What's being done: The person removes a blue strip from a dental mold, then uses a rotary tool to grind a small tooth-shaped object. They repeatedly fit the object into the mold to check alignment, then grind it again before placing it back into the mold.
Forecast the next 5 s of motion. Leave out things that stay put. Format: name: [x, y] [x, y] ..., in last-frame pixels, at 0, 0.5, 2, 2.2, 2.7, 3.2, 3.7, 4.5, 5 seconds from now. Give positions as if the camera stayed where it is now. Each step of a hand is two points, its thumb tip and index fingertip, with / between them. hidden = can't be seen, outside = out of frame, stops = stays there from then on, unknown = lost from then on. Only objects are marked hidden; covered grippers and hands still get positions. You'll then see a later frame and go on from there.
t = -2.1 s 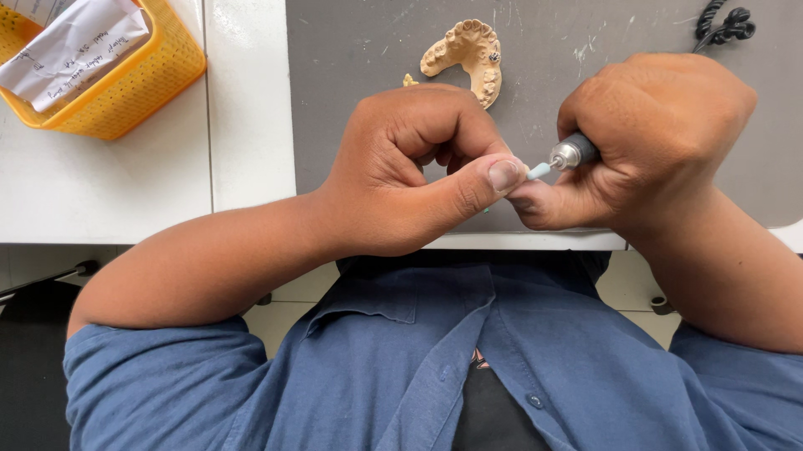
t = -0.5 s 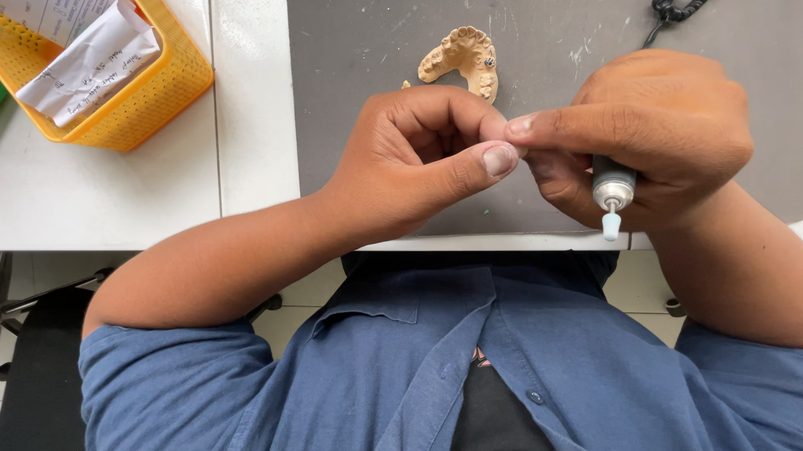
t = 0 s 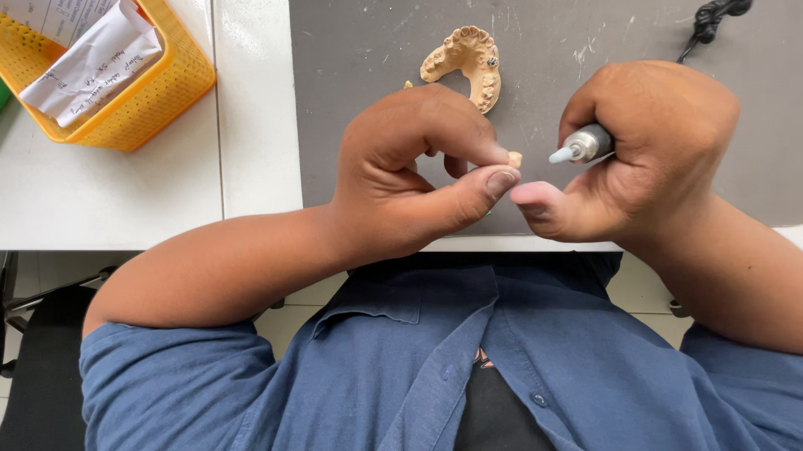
black rotary tool: [595, 140] [569, 155] [569, 155] [569, 155] [570, 155] [569, 155] [585, 151] [613, 63] [584, 32]
small tooth-shaped crown: [514, 159] [509, 174] [509, 170] [508, 171] [509, 169] [506, 172] [513, 166] [481, 136] [482, 146]
left hand: [502, 182]/[489, 170] [508, 195]/[493, 178] [506, 188]/[489, 178] [505, 188]/[487, 179] [505, 183]/[486, 179] [506, 191]/[490, 177] [501, 188]/[497, 163] [464, 145]/[468, 153] [464, 151]/[464, 166]
right hand: [508, 187]/[584, 138] [493, 197]/[576, 149] [495, 202]/[582, 149] [495, 199]/[580, 149] [496, 199]/[581, 149] [493, 200]/[579, 149] [496, 190]/[591, 143] [573, 108]/[600, 94] [574, 51]/[592, 25]

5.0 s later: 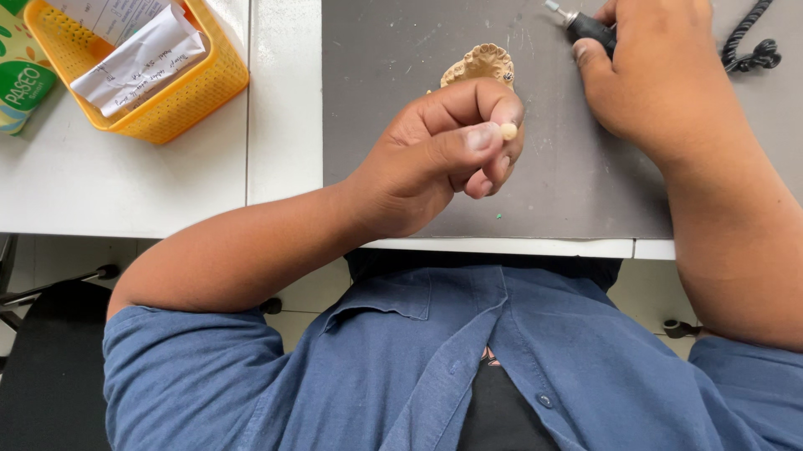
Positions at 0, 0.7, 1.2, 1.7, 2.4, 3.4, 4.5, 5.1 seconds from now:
black rotary tool: [600, 35] [571, 25] stops
small tooth-shaped crown: [508, 130] [565, 64] [550, 82] [537, 98] [531, 126] [528, 118] [529, 103] [503, 36]
yellow partial dental mold: [480, 89] [480, 89] [480, 89] [485, 135] [513, 148] [531, 160] [518, 146] [506, 74]
beige full-arch dental mold: [482, 65] [482, 65] [482, 65] [482, 65] hidden hidden hidden [468, 100]
left hand: [492, 134]/[490, 151] [499, 120]/[503, 88] [463, 99]/[454, 36] [468, 128]/[477, 108] [508, 139]/[517, 85] [505, 121]/[503, 89] [499, 137]/[516, 84] [467, 54]/[497, 36]
right hand: [591, 53]/[608, 29] [561, 84]/[586, 70] [595, 46]/[603, 48] [537, 112]/[547, 94] [536, 143]/[546, 112] [546, 145]/[555, 105] [533, 150]/[577, 102] [507, 76]/[537, 68]

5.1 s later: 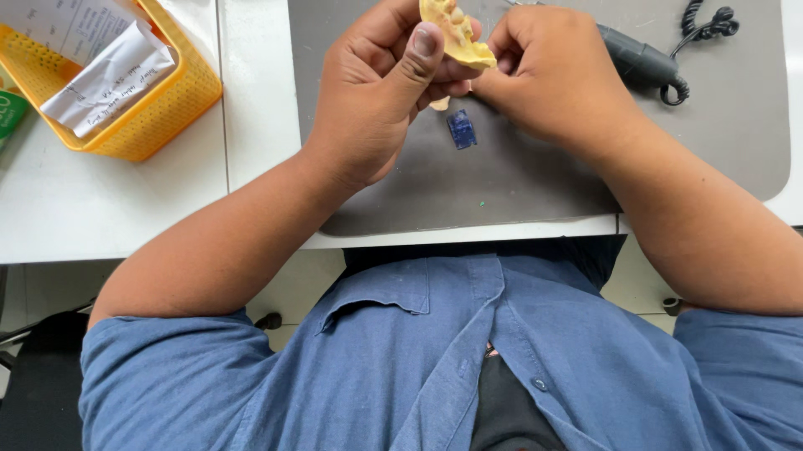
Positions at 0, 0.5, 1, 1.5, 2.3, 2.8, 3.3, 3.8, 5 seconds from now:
small tooth-shaped crown: [457, 18] [478, 51] [464, 51] [480, 69] hidden hidden hidden hidden hidden
yellow partial dental mold: [454, 33] [470, 59] [458, 67] [471, 68] [490, 96] [489, 94] [487, 94] [488, 97] [489, 101]
beige full-arch dental mold: [442, 100] outside [577, 10] [554, 37] [538, 64] [537, 68] [534, 68] [535, 74] [532, 67]
left hand: [426, 32]/[454, 21] [451, 54]/[481, 0] [419, 52]/[478, 18] [457, 89]/[468, 20] [471, 122]/[489, 48] [469, 117]/[490, 47] [466, 116]/[473, 61] [459, 124]/[471, 68] [469, 130]/[467, 67]
right hand: [471, 65]/[496, 59] outside outside [541, 111]/outside [524, 138]/outside [524, 141]/outside [521, 139]/[557, 3] [510, 158]/[558, 21] [557, 121]/[569, 12]

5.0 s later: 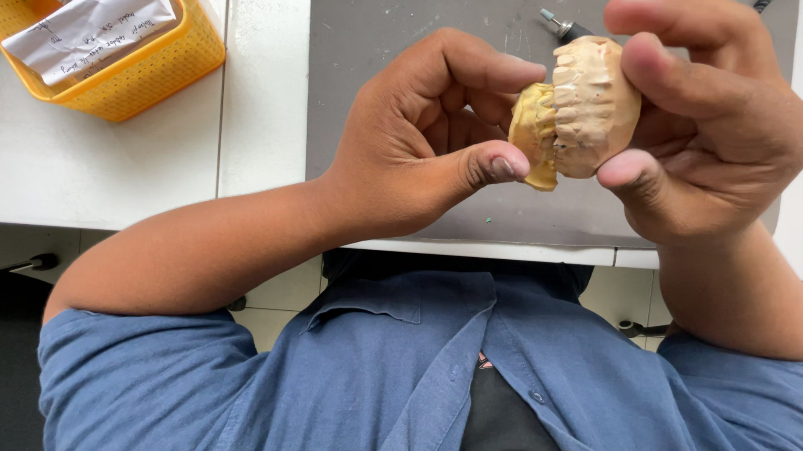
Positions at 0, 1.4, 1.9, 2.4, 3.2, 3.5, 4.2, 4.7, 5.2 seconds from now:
small tooth-shaped crown: hidden hidden hidden hidden hidden [515, 154] [526, 168] [526, 172] [522, 166]
yellow partial dental mold: [534, 134] [529, 123] [511, 213] [513, 214] [531, 155] [541, 153] [552, 158] [551, 164] [542, 160]
beige full-arch dental mold: [592, 108] [571, 73] [512, 161] [510, 176] [520, 105] [518, 115] [520, 135] [517, 142] [511, 143]
left hand: [516, 171]/[518, 95] [521, 164]/[496, 92] [486, 260]/[572, 76] [526, 255]/[577, 163] [497, 206]/[553, 125] [497, 148]/[544, 53] [518, 171]/[576, 76] [500, 175]/[555, 105] [456, 191]/[543, 107]
right hand: [607, 168]/[640, 49] [527, 167]/[623, 31] [507, 219]/[537, 117] [499, 231]/[534, 121] [575, 151]/[520, 136] [581, 159]/[528, 154] [586, 168]/[530, 151] [587, 168]/[526, 151] [577, 167]/[519, 148]

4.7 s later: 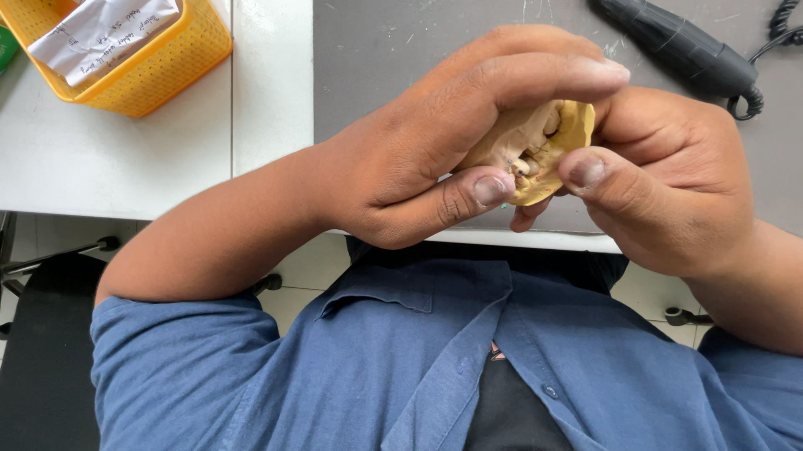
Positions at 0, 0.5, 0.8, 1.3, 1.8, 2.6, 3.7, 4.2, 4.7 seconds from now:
small tooth-shaped crown: [528, 167] [523, 161] [522, 167] hidden hidden hidden hidden [527, 171] [558, 155]
yellow partial dental mold: [555, 158] [544, 155] [545, 159] [543, 169] [542, 190] [543, 196] [539, 187] [547, 163] [576, 140]
beige full-arch dental mold: [512, 138] [506, 138] [503, 148] [498, 162] [500, 182] [492, 185] [494, 181] [471, 128] [474, 71]
left hand: [495, 173]/[553, 96] [453, 189]/[537, 99] [448, 201]/[534, 103] [505, 232]/[541, 115] [506, 227]/[542, 139] [521, 236]/[545, 137] [508, 222]/[532, 144] [518, 252]/[508, 65] [508, 40]/[515, 24]
right hand: [593, 162]/[531, 143] [580, 162]/[522, 141] [577, 167]/[525, 149] [568, 180]/[534, 153] [564, 200]/[524, 165] [558, 207]/[528, 181] [559, 201]/[524, 173] [586, 170]/[534, 161] [612, 160]/[553, 125]

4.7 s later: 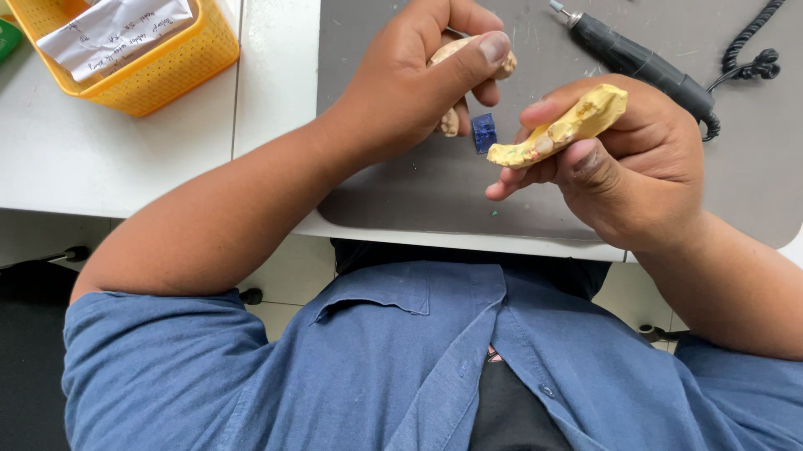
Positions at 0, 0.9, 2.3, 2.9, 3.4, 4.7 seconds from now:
small tooth-shaped crown: [543, 144] [517, 146] [523, 156] [511, 164] [516, 155] hidden
yellow partial dental mold: [558, 130] [542, 139] [547, 143] [538, 149] [538, 146] [532, 167]
beige full-arch dental mold: [467, 73] [504, 104] [499, 124] [500, 138] [496, 149] [487, 169]
left hand: [498, 45]/[503, 33] [487, 143]/[517, 51] [488, 208]/[526, 69] [510, 191]/[522, 82] [517, 188]/[539, 75] [516, 222]/[537, 102]
right hand: [590, 147]/[538, 118] [568, 150]/[529, 138] [576, 156]/[536, 137] [550, 162]/[524, 144] [557, 156]/[527, 136] [540, 182]/[515, 162]

